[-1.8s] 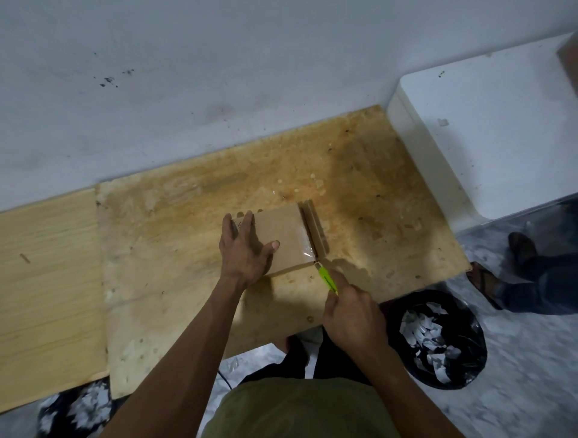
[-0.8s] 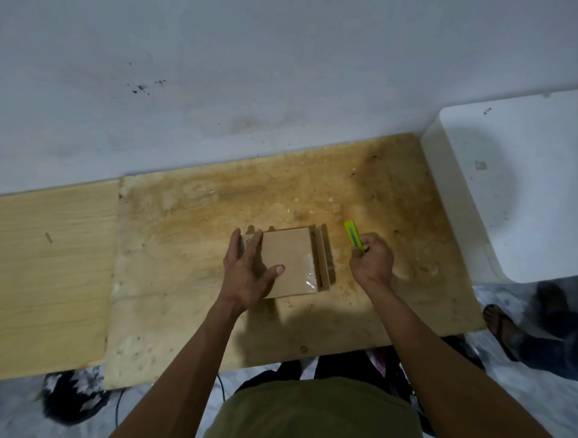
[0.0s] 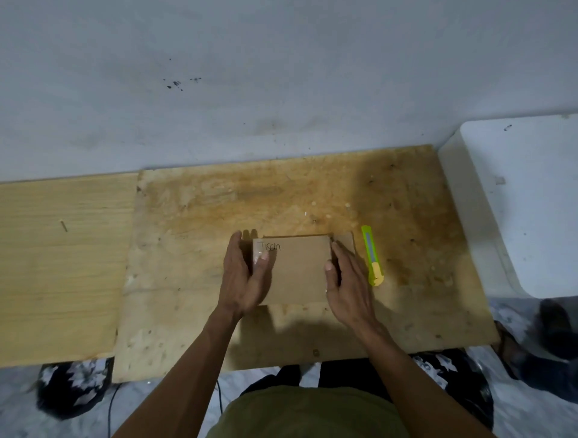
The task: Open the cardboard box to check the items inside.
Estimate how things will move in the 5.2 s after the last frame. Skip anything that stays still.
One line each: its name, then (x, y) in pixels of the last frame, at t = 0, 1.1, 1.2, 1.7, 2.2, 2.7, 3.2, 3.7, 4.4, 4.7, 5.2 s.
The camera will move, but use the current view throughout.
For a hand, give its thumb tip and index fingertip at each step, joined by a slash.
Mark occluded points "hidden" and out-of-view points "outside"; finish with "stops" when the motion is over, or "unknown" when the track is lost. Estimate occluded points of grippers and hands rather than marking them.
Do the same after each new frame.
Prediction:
small brown cardboard box: (294, 269) (290, 270) (291, 268) (293, 266) (291, 239) (289, 238) (292, 259) (291, 258) (293, 256) (295, 252) (297, 265)
left hand: (269, 251)/(245, 233) (215, 223)/(227, 228) (222, 222)/(233, 229) (242, 242)/(248, 248) (255, 211)/(222, 193) (281, 295)/(262, 214) (273, 313)/(267, 237) (286, 303)/(271, 237) (244, 198)/(254, 208) (239, 203)/(247, 206) (238, 211)/(252, 207)
right hand: (330, 264)/(336, 243) (342, 227)/(333, 230) (337, 228)/(332, 236) (346, 225)/(335, 241) (326, 196)/(334, 208) (309, 292)/(313, 216) (313, 316)/(314, 234) (303, 304)/(311, 234) (334, 186)/(330, 204) (337, 191)/(336, 188) (355, 196)/(336, 200)

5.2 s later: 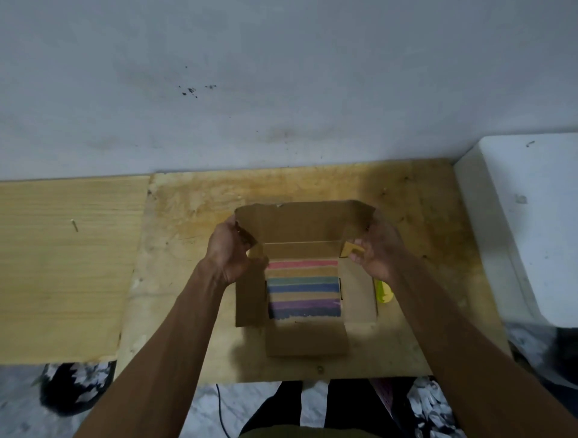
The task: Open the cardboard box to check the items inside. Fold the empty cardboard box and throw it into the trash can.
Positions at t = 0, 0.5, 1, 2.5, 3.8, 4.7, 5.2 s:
small brown cardboard box: (304, 277) (306, 315) (304, 317) (301, 311) (460, 391) outside outside
left hand: (247, 219)/(262, 217) (279, 279)/(281, 274) (287, 306)/(285, 284) (287, 305)/(267, 283) (456, 360)/(442, 330) outside (473, 423)/(456, 416)
right hand: (367, 209)/(347, 213) (340, 272)/(333, 267) (326, 302)/(323, 294) (318, 303)/(341, 284) (496, 404)/(542, 393) outside outside

